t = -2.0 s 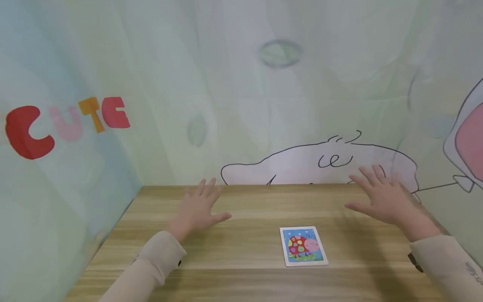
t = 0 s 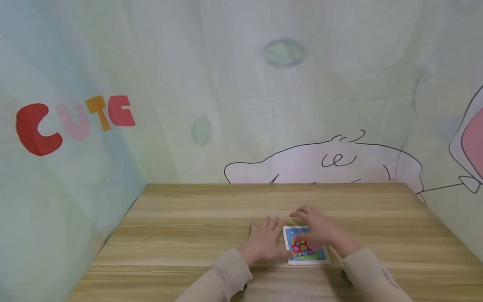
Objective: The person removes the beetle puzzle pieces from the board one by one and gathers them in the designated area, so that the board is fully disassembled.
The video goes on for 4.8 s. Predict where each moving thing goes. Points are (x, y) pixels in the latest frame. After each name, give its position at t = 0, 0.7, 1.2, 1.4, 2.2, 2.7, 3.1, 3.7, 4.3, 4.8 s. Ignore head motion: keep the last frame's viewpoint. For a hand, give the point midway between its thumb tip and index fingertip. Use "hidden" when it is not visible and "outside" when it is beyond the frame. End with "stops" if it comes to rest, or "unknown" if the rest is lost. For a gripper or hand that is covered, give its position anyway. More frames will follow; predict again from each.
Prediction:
blue corner puzzle piece with red spot: (292, 233) (292, 233) (292, 233) (292, 233) (292, 232) (294, 232) (293, 231) (293, 231) (295, 228) (315, 214)
right hand: (281, 226) (281, 233) (282, 234) (282, 234) (281, 233) (281, 233) (282, 231) (283, 227) (287, 222) (307, 209)

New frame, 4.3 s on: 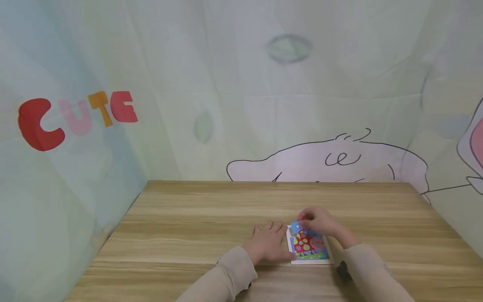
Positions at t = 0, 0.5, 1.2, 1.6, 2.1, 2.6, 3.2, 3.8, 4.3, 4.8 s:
blue corner puzzle piece with red spot: (297, 227) (318, 213) (338, 207) (341, 209) (342, 212) stops
right hand: (289, 221) (310, 208) (331, 203) (334, 206) (335, 208) (336, 209) (336, 209) (328, 201) (312, 206) (303, 217)

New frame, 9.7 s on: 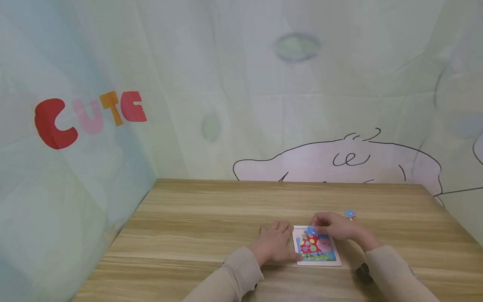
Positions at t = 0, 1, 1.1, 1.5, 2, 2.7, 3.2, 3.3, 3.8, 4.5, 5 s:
blue edge puzzle piece with side tabs: (312, 231) (312, 229) (313, 226) (328, 217) (356, 210) (370, 212) (371, 214) stops
right hand: (303, 228) (304, 226) (306, 224) (319, 215) (345, 208) (363, 208) (362, 211) (362, 211) (362, 212) (362, 210) (356, 201)

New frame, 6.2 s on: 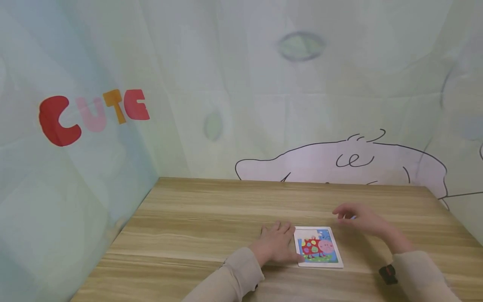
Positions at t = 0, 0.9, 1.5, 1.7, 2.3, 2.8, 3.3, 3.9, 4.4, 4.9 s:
right hand: (323, 217) (313, 233) (310, 236) (310, 238) (311, 239) (311, 237) (310, 234) (310, 232) (314, 232) (316, 229)

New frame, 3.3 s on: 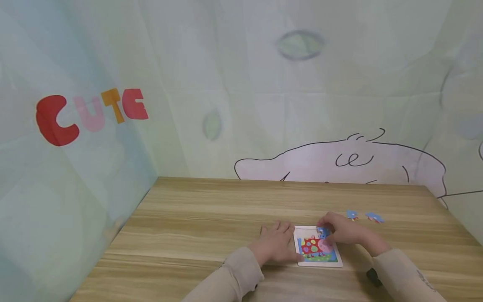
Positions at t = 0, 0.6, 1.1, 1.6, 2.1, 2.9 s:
blue corner puzzle piece with antennae: (323, 232) (322, 231) (324, 232) (326, 232) (341, 218) (375, 209)
right hand: (309, 233) (310, 231) (313, 231) (316, 229) (330, 214) (364, 203)

